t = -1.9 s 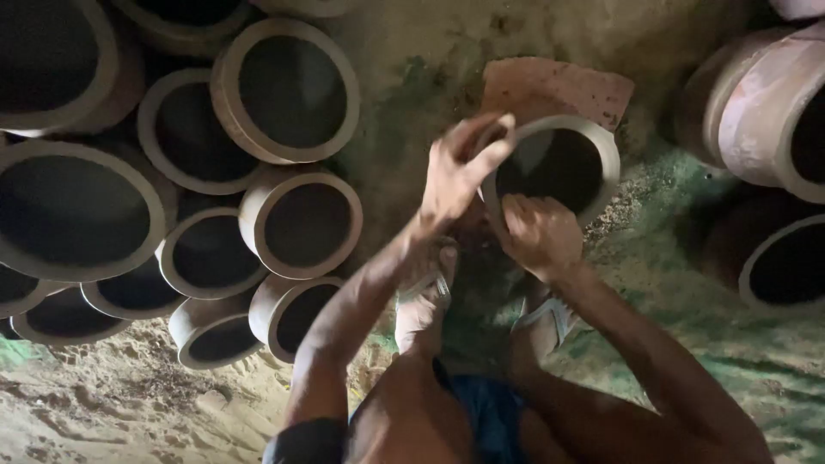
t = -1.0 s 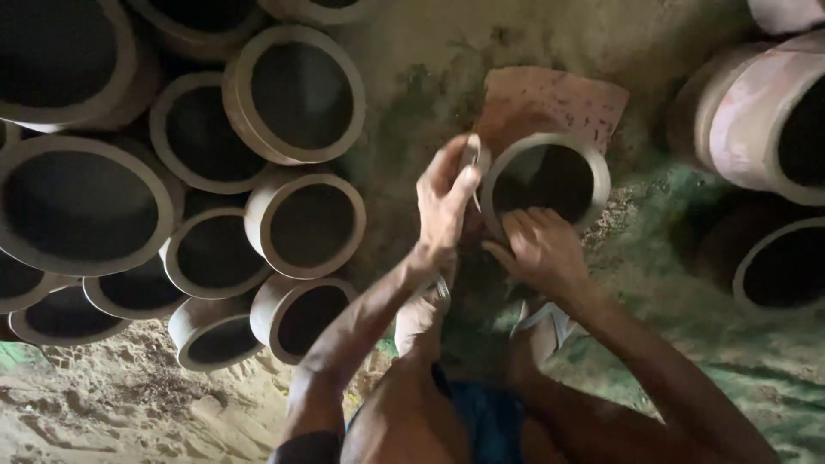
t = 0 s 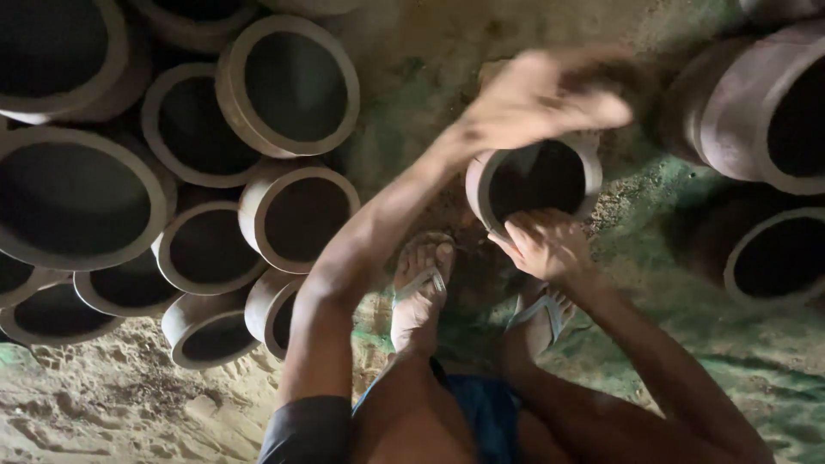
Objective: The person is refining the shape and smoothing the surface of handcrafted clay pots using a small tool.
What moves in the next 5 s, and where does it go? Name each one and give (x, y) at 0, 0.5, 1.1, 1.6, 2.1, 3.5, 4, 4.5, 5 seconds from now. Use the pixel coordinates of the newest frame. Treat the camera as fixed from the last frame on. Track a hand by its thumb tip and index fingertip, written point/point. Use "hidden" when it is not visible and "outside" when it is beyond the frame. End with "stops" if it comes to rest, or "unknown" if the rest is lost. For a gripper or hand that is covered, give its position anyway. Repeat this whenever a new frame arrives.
reddish clay pot: (534, 186) (510, 224) (511, 228) (518, 239) (516, 247) (518, 243) (520, 248) (542, 228) (538, 232)
ring-shaped scraping tool: (593, 85) (479, 147) (457, 142) (486, 205) (473, 207) (480, 139) (494, 147) (533, 279) (535, 275)
left hand: (617, 118)/(630, 56) (450, 140)/(495, 148) (424, 148)/(465, 124) (479, 217)/(494, 156) (487, 237)/(493, 171) (463, 133)/(483, 116) (463, 126)/(504, 145) (544, 315)/(540, 237) (543, 304)/(545, 233)
right hand: (492, 236)/(518, 235) (570, 272)/(564, 264) (564, 250)/(569, 267) (571, 237)/(536, 249) (557, 248)/(527, 264) (572, 249)/(563, 282) (545, 287)/(524, 243) (587, 234)/(556, 250) (587, 240)/(547, 250)

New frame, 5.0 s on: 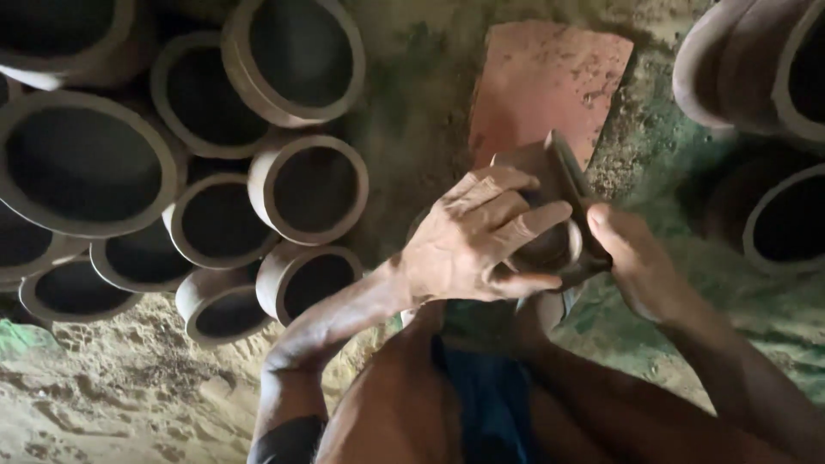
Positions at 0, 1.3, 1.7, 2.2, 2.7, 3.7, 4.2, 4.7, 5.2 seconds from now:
reddish clay pot: (547, 209) (544, 200) (550, 199) (550, 192) (552, 196) (587, 199) (585, 203) (580, 193) (565, 206)
ring-shaped scraping tool: (545, 242) (558, 246) (539, 255) (557, 240) (518, 254) (502, 258) (558, 254) (531, 293) (469, 127)
left hand: (554, 273)/(555, 199) (579, 281)/(566, 201) (554, 275)/(542, 216) (575, 280)/(561, 207) (538, 280)/(528, 218) (518, 288)/(515, 217) (561, 278)/(586, 268) (536, 324)/(540, 242) (435, 124)/(480, 103)
right hand: (597, 214)/(557, 229) (609, 226)/(564, 255) (609, 216)/(568, 237) (615, 206)/(562, 222) (614, 210)/(574, 244) (693, 164)/(614, 189) (648, 200)/(616, 212) (649, 212)/(660, 250) (633, 239)/(602, 228)

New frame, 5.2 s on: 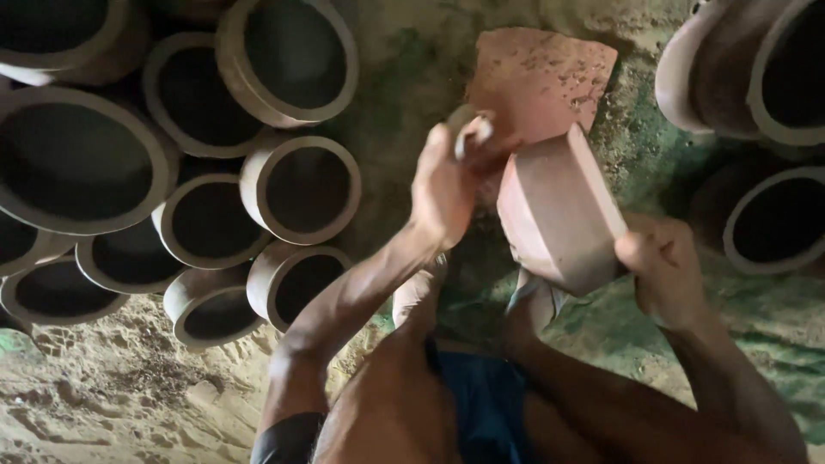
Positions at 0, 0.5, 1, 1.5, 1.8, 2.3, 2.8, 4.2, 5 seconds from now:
reddish clay pot: (562, 210) (547, 225) (535, 237) (548, 233) (542, 205) (554, 208) (558, 202) (581, 218) (596, 208)
ring-shaped scraping tool: (469, 133) (523, 152) (517, 144) (531, 218) (568, 256) (522, 259) (564, 247) (554, 259) (502, 289)
left hand: (437, 129)/(480, 110) (519, 178)/(528, 135) (495, 133)/(534, 145) (547, 267)/(534, 172) (584, 287)/(583, 212) (543, 302)/(528, 220) (580, 276)/(572, 208) (570, 298)/(564, 225) (521, 327)/(519, 243)
right hand: (628, 242)/(597, 232) (589, 235)/(573, 252) (575, 269)/(555, 280) (604, 229)/(568, 266) (605, 220)/(568, 266) (617, 220)/(572, 250) (613, 221)/(575, 249) (669, 196)/(622, 230) (690, 197)/(636, 247)

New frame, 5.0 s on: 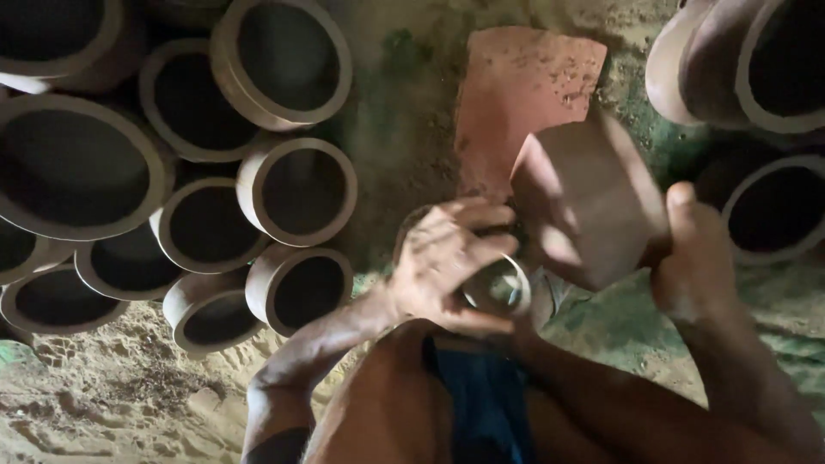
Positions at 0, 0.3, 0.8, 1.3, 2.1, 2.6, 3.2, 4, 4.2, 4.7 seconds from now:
reddish clay pot: (589, 201) (583, 195) (591, 200) (595, 186) (607, 192) (596, 198) (572, 222) (606, 195) (609, 200) (595, 209)
ring-shaped scraping tool: (495, 286) (493, 221) (491, 136) (518, 264) (549, 244) (541, 154) (552, 126) (544, 232) (549, 188) (511, 132)
left hand: (515, 324)/(510, 240) (558, 400)/(606, 333) (455, 123)/(499, 130) (533, 303)/(512, 234) (564, 295)/(547, 202) (553, 182)/(543, 126) (531, 138)/(554, 84) (560, 277)/(539, 188) (563, 237)/(542, 155) (482, 119)/(522, 123)
right hand: (683, 187)/(631, 239) (676, 196)/(636, 242) (726, 180)/(631, 149) (707, 171)/(639, 136) (715, 199)/(634, 156) (669, 237)/(631, 178) (648, 210)/(611, 181) (684, 218)/(630, 179) (683, 235)/(631, 193) (660, 275)/(636, 225)

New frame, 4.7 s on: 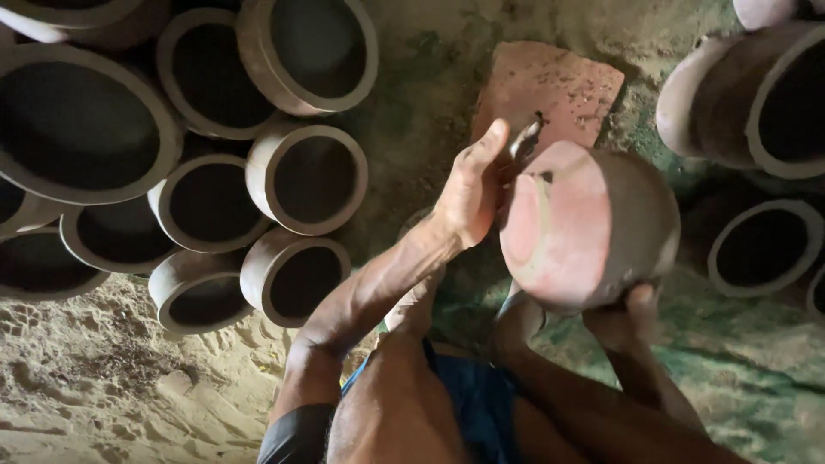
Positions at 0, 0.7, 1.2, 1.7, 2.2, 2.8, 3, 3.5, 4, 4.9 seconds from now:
reddish clay pot: (589, 227) (598, 220) (614, 217) (611, 219) (608, 221) (630, 215) (630, 213) (635, 211) (641, 205) (652, 214)
ring-shaped scraping tool: (522, 144) (536, 268) (557, 253) (555, 205) (542, 141) (494, 166) (574, 250) (514, 268) (552, 142) (575, 256)
left hand: (498, 128)/(532, 137) (542, 308)/(537, 233) (568, 298)/(557, 213) (573, 244)/(552, 166) (523, 131)/(548, 141) (516, 180)/(500, 138) (585, 288)/(579, 202) (536, 302)/(535, 236) (528, 141)/(556, 122) (586, 314)/(587, 222)
right hand: (647, 294)/(625, 246) (696, 228)/(645, 187) (696, 250)/(633, 211) (644, 271)/(632, 211) (658, 273)/(649, 226) (701, 254)/(661, 219) (694, 255)/(649, 210) (720, 251)/(672, 211) (696, 240)/(663, 200) (713, 267)/(665, 224)

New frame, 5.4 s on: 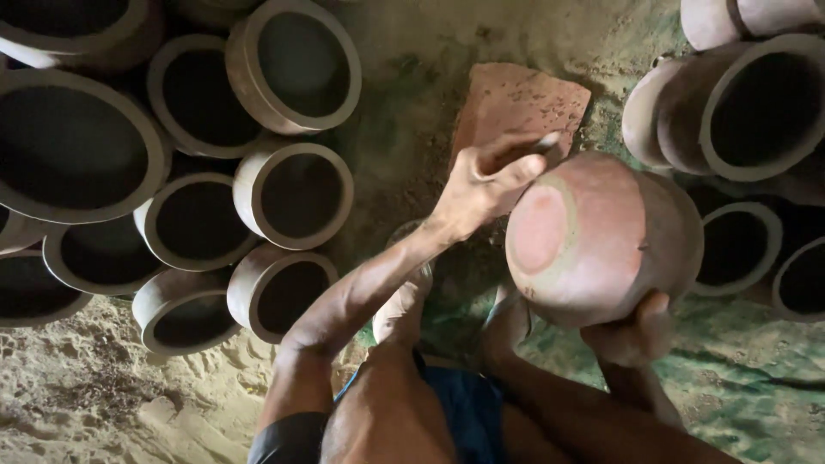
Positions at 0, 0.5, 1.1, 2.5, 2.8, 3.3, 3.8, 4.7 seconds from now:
reddish clay pot: (603, 238) (572, 234) (609, 221) (600, 227) (597, 222) (603, 231) (605, 235) (600, 242)
ring-shaped scraping tool: (539, 153) (522, 144) (575, 278) (525, 167) (525, 290) (548, 188) (536, 290) (446, 206)
left hand: (540, 168)/(552, 144) (511, 156)/(525, 126) (584, 310)/(573, 234) (501, 171)/(517, 142) (524, 321)/(525, 263) (554, 242)/(556, 184) (535, 327)/(540, 251) (419, 191)/(444, 193)
right hand: (652, 289)/(615, 251) (636, 263)/(605, 211) (657, 267)/(624, 224) (684, 247)/(651, 196) (699, 247)/(658, 195) (679, 279)/(648, 238) (642, 304)/(620, 269) (661, 294)/(636, 241)

